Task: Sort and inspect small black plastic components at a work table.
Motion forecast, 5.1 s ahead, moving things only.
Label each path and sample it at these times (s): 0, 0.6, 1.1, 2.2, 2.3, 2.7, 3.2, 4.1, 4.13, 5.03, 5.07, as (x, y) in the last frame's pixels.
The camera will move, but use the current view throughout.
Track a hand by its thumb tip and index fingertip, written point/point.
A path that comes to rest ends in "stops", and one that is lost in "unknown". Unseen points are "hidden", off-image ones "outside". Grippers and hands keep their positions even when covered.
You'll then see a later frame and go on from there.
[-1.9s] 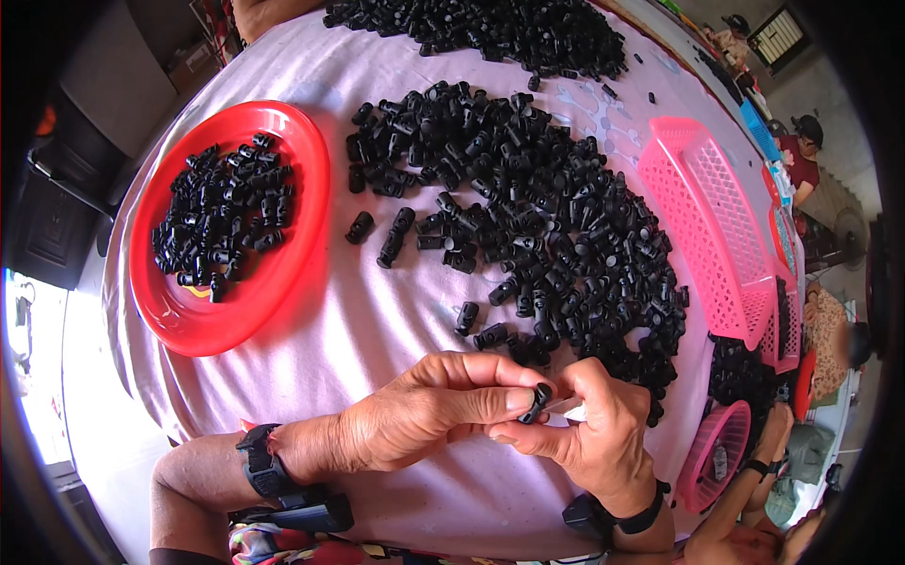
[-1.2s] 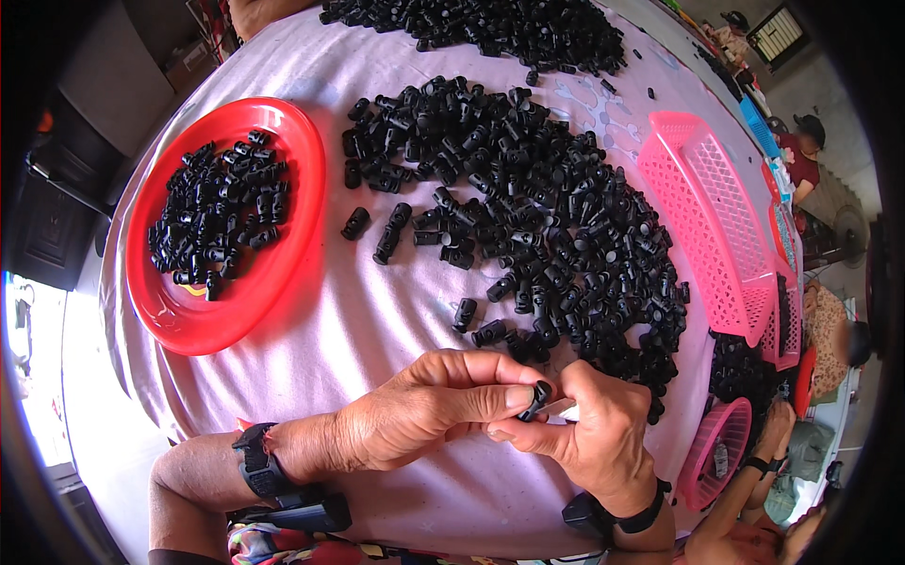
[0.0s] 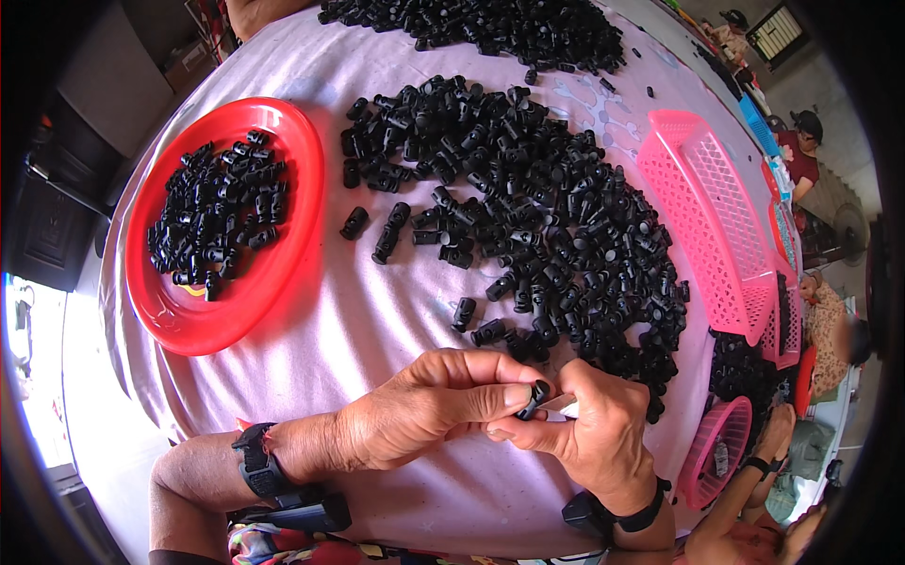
small knife with white handle: (566, 405) (566, 408) (566, 407) (568, 406) (565, 406) (590, 426) (591, 422) (603, 427) (603, 427) (580, 468) (582, 462)
left hand: (516, 395)/(541, 385) (518, 394)/(543, 383) (519, 398)/(543, 387) (520, 397)/(543, 385) (519, 396)/(543, 387) (520, 379)/(542, 387) (521, 389)/(540, 393) (511, 373)/(536, 364) (512, 371)/(535, 363) (518, 381)/(546, 375) (517, 379)/(546, 375)
right hand: (488, 433)/(570, 406) (488, 433)/(567, 406) (489, 431)/(571, 404) (489, 430)/(571, 403) (489, 431)/(569, 403) (532, 403)/(548, 361) (543, 398)/(546, 372) (546, 408)/(558, 384) (545, 406)/(557, 378) (522, 416)/(543, 416) (520, 415)/(549, 415)

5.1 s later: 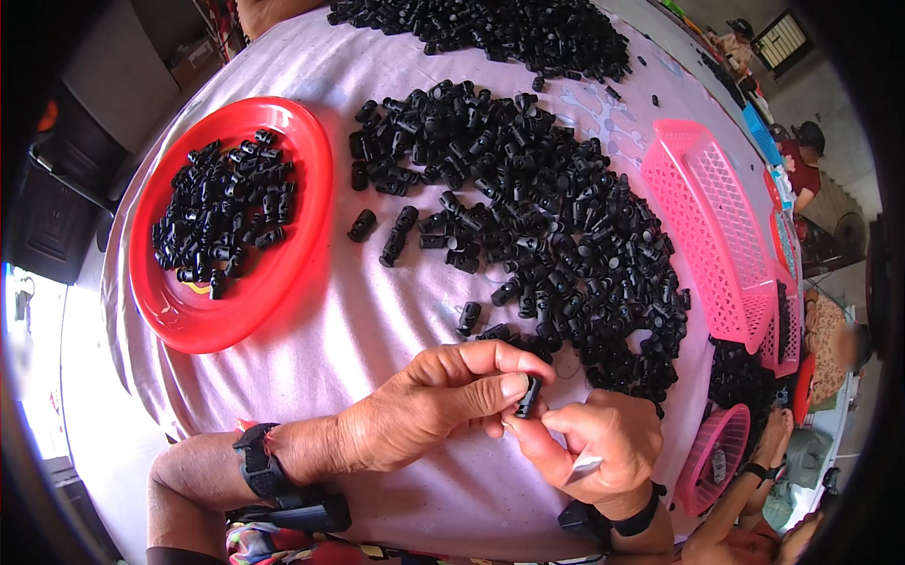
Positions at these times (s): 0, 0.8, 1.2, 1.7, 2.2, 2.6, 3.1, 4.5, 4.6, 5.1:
small knife with white handle: (584, 466) (566, 410) (567, 412) (566, 411) (564, 411) (564, 411) (564, 411) (593, 431) (595, 431) (600, 426)
left hand: (521, 384)/(549, 379) (525, 395)/(554, 385) (523, 395)/(551, 385) (523, 398)/(550, 386) (523, 400)/(550, 387) (524, 398)/(549, 388) (523, 398)/(550, 388) (520, 381)/(540, 382) (520, 379)/(541, 380) (523, 403)/(545, 383)
right hand: (523, 419)/(552, 419) (493, 432)/(556, 404) (492, 432)/(561, 404) (492, 433)/(564, 406) (492, 433)/(564, 408) (492, 433)/(562, 406) (490, 433)/(559, 407) (543, 405)/(545, 372) (541, 406)/(546, 372) (549, 399)/(555, 375)

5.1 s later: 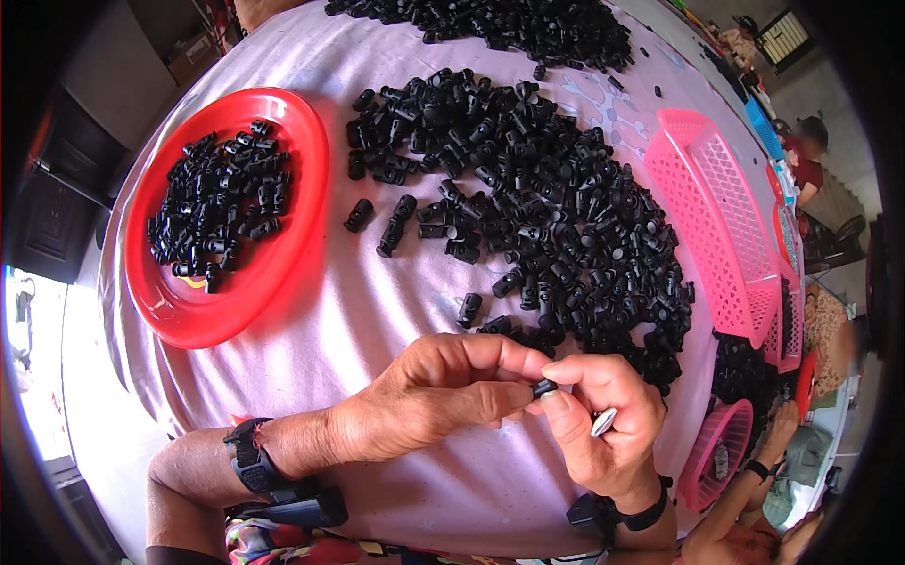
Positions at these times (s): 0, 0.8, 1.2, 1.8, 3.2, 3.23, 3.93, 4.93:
small knife with white handle: (604, 421) (613, 420) (609, 426) (581, 470) (570, 404) stops
left hand: (525, 397)/(547, 376) (517, 389)/(546, 356) (524, 382)/(547, 361) (526, 380)/(547, 370) (528, 397)/(555, 379) stops
right hand: (551, 393)/(558, 369) (558, 390)/(566, 364) (547, 399)/(566, 377) (534, 410)/(544, 393) (497, 426)/(562, 396) stops

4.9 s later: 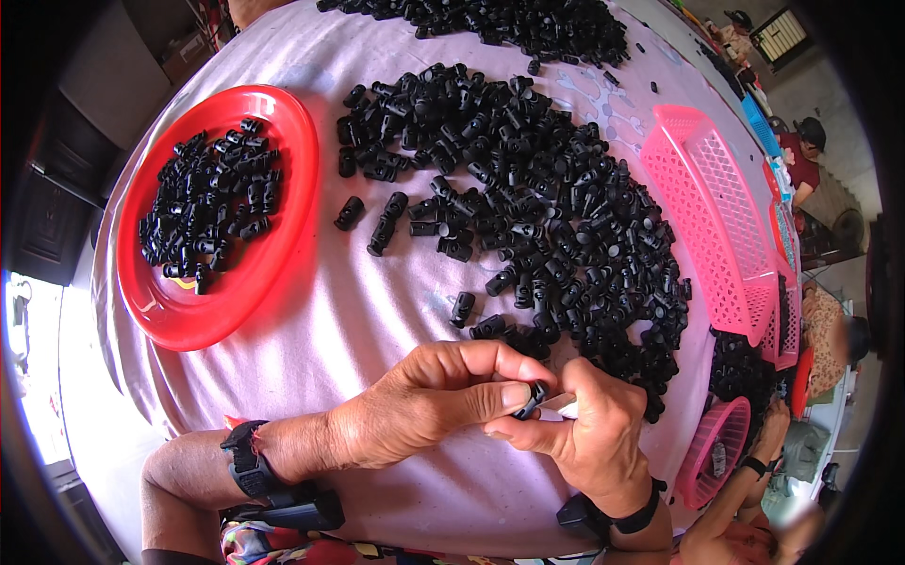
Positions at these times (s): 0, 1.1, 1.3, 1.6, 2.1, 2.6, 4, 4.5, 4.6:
small knife with white handle: (564, 405) (564, 406) (564, 405) (559, 406) (564, 405) (590, 417) (578, 413) (572, 406) (572, 407)
right hand: (486, 428)/(558, 400) (486, 428)/(560, 404) (486, 428)/(560, 404) (483, 430)/(566, 404) (486, 428)/(563, 403) (511, 426)/(566, 391) (498, 431)/(560, 389) stops

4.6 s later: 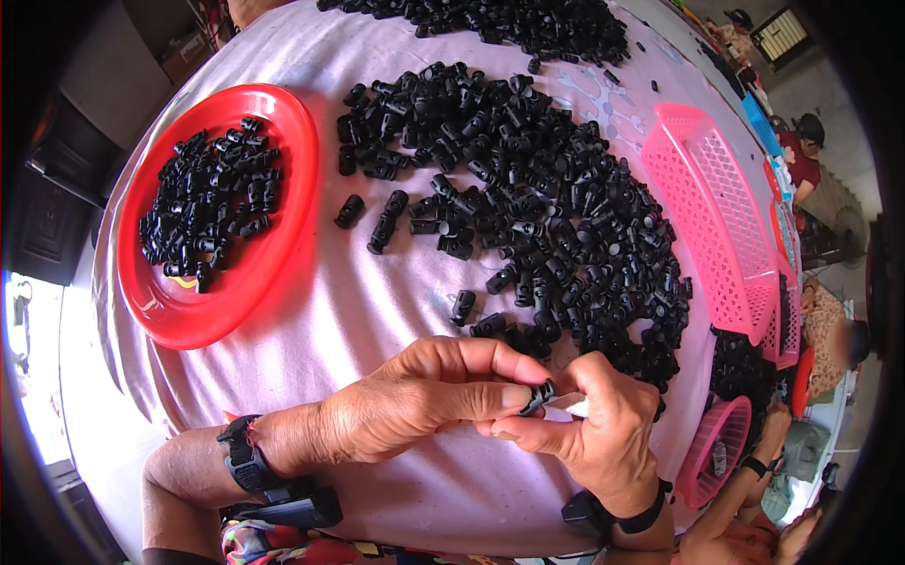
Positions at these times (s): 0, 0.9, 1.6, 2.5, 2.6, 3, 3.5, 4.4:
small knife with white handle: (573, 405) (571, 406) (571, 404) (566, 405) (577, 411) (604, 421) (598, 419) (612, 415)
left hand: (514, 402)/(542, 381) (515, 398)/(542, 382) (520, 390)/(543, 376) (517, 389)/(540, 377) (516, 387)/(540, 376) (512, 387)/(537, 374) (520, 399)/(541, 380) (515, 384)/(543, 360)
right hand: (493, 427)/(565, 393) (492, 432)/(577, 395) (494, 427)/(576, 395) (490, 427)/(571, 396) (502, 427)/(567, 391) (541, 402)/(552, 362) (547, 396)/(556, 375) (557, 393)/(569, 372)

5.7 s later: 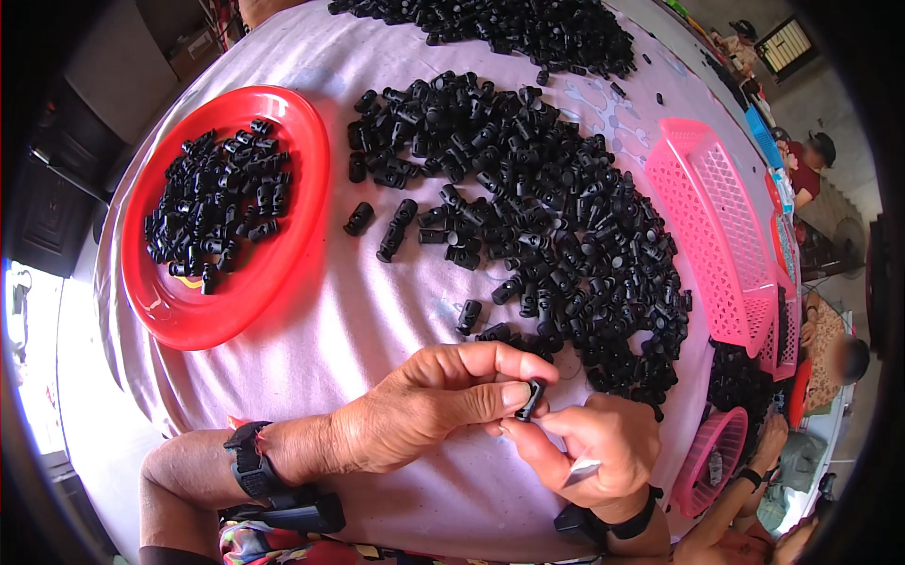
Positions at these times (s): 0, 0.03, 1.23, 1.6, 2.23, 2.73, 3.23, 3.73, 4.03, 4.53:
small knife with white handle: (581, 470) (585, 463) (566, 413) (568, 414) (595, 440) (619, 430) (624, 416) (598, 411) (587, 413) (581, 413)
left hand: (520, 392)/(546, 377) (521, 393)/(547, 377) (525, 404)/(553, 386) (525, 403)/(554, 386) (526, 398)/(546, 387) (529, 409)/(553, 397) (409, 323)/(434, 289) (282, 251)/(292, 201) (459, 334)/(476, 292) (469, 355)/(488, 316)
right hand: (512, 422)/(553, 418) (508, 425)/(556, 417) (491, 435)/(557, 408) (493, 434)/(556, 409) (525, 420)/(550, 386) (564, 400)/(568, 390) (581, 382)/(583, 385) (550, 385)/(563, 384) (542, 389)/(558, 385) (532, 396)/(548, 385)

